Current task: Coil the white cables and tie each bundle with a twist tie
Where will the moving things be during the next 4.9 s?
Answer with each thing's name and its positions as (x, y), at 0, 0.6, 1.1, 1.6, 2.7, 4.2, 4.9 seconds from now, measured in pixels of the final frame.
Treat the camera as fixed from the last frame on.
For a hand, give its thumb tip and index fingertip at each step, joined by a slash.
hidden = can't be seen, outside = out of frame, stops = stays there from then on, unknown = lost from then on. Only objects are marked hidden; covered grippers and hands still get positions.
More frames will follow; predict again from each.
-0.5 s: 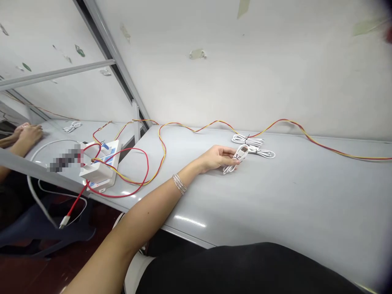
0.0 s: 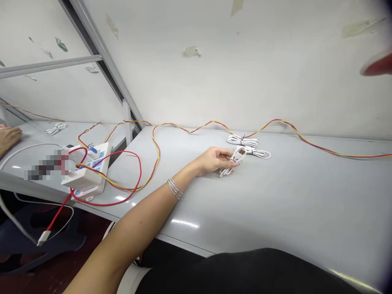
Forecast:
coiled white cable: (233, 161) (229, 149) (229, 149) (231, 150) (230, 155) stops
left hand: (242, 168)/(238, 163) (237, 156)/(234, 150) (236, 156)/(230, 148) (236, 160)/(232, 150) (241, 162)/(234, 152) (238, 161)/(235, 151) (237, 162)/(235, 156)

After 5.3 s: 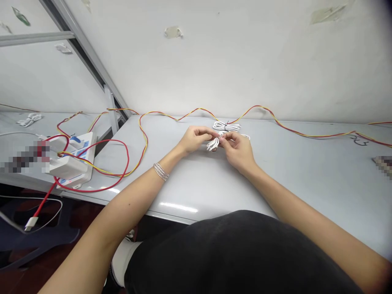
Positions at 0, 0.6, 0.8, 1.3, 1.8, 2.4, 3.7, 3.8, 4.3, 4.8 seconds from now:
coiled white cable: (214, 144) (215, 139) (213, 137) (212, 135) (219, 136) (217, 137) (217, 135) (216, 134) stops
left hand: (216, 138)/(219, 138) (223, 147)/(215, 132) (224, 146)/(211, 133) (218, 139)/(205, 130) (216, 131)/(213, 134) (215, 135)/(214, 137) (219, 135)/(209, 137) (218, 134)/(207, 135) (217, 133)/(207, 132) (215, 132)/(209, 133)
right hand: (216, 137)/(221, 140) (217, 138)/(218, 142) (216, 139)/(217, 142) (212, 139)/(214, 137) (218, 136)/(221, 136) (218, 136)/(221, 137) (220, 135)/(220, 123) (216, 138)/(217, 128) (215, 132)/(222, 150) (215, 133)/(221, 150)

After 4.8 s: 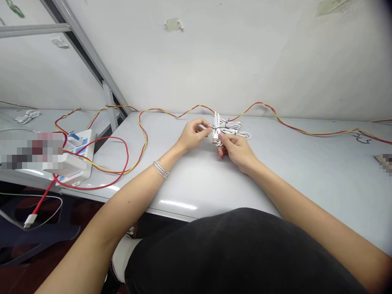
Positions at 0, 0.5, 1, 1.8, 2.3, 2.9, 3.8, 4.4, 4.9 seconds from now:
coiled white cable: (217, 129) (215, 129) (217, 131) (220, 128) (217, 127) (217, 127) (216, 138) (220, 134) (217, 129)
left hand: (216, 130)/(209, 131) (216, 130)/(209, 133) (218, 132)/(210, 133) (218, 131)/(213, 131) (220, 130)/(213, 132) (219, 130)/(212, 132) (220, 133)/(214, 136) (222, 135)/(214, 137) (219, 130)/(214, 136)
right hand: (216, 130)/(222, 148) (213, 132)/(220, 149) (219, 127)/(222, 144) (228, 118)/(228, 136) (220, 124)/(223, 141) (218, 126)/(223, 143) (218, 141)/(216, 124) (217, 132)/(228, 152) (221, 128)/(223, 147)

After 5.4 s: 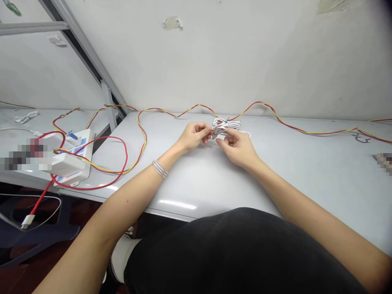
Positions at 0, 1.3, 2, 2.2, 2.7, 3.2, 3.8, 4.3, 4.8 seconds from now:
coiled white cable: (218, 134) (216, 130) (218, 129) (219, 134) (215, 130) (199, 125) (202, 123) stops
coiled white cable: (244, 133) (244, 133) hidden hidden hidden (233, 133) (218, 137) (217, 132) (219, 130)
left hand: (219, 127)/(212, 135) (215, 123)/(210, 135) (218, 125)/(210, 137) (216, 129)/(212, 138) (219, 136)/(212, 133) (201, 126)/(198, 120) (214, 140)/(214, 141) (216, 133)/(214, 138) (214, 138)/(213, 137)
right hand: (217, 140)/(212, 133) (223, 121)/(211, 140) (219, 139)/(223, 121) (221, 143)/(219, 122) (220, 139)/(220, 115) (236, 138)/(235, 132) (215, 141)/(217, 134) (216, 144)/(216, 126) (216, 141)/(220, 121)

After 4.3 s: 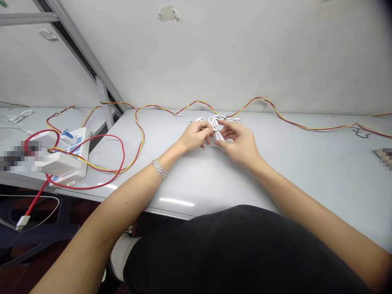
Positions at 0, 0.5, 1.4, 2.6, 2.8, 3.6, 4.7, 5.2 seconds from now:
coiled white cable: (216, 129) (218, 127) (218, 134) (218, 131) (218, 135) (215, 134) (225, 121) (216, 122)
left hand: (215, 129)/(213, 135) (213, 134)/(212, 134) (211, 127)/(212, 128) (212, 134)/(213, 134) (210, 134)/(215, 136) (198, 128)/(208, 133) (214, 135)/(209, 142) (219, 126)/(215, 131)
right hand: (215, 141)/(215, 123) (215, 138)/(219, 118) (216, 142)/(219, 125) (216, 143)/(218, 126) (216, 143)/(218, 129) (219, 140)/(219, 129) (228, 127)/(233, 119) (215, 134)/(218, 127)

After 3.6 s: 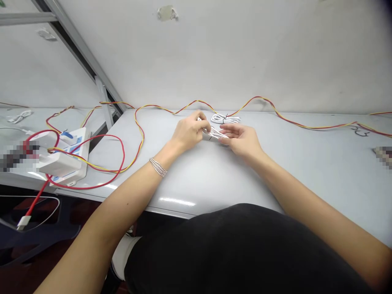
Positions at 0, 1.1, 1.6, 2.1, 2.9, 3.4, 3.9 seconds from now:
coiled white cable: (215, 133) (225, 120) (216, 122) (218, 125) (216, 128) stops
left hand: (198, 128)/(208, 132) (214, 134)/(209, 142) (219, 125)/(215, 131) (221, 133)/(214, 131) (214, 132)/(217, 133) (216, 133)/(216, 136) (216, 132)/(216, 132)
right hand: (219, 139)/(219, 129) (227, 126)/(233, 119) (215, 133)/(218, 126) (213, 135)/(211, 131) (216, 136)/(215, 128) (218, 134)/(214, 132) (217, 139)/(210, 129)

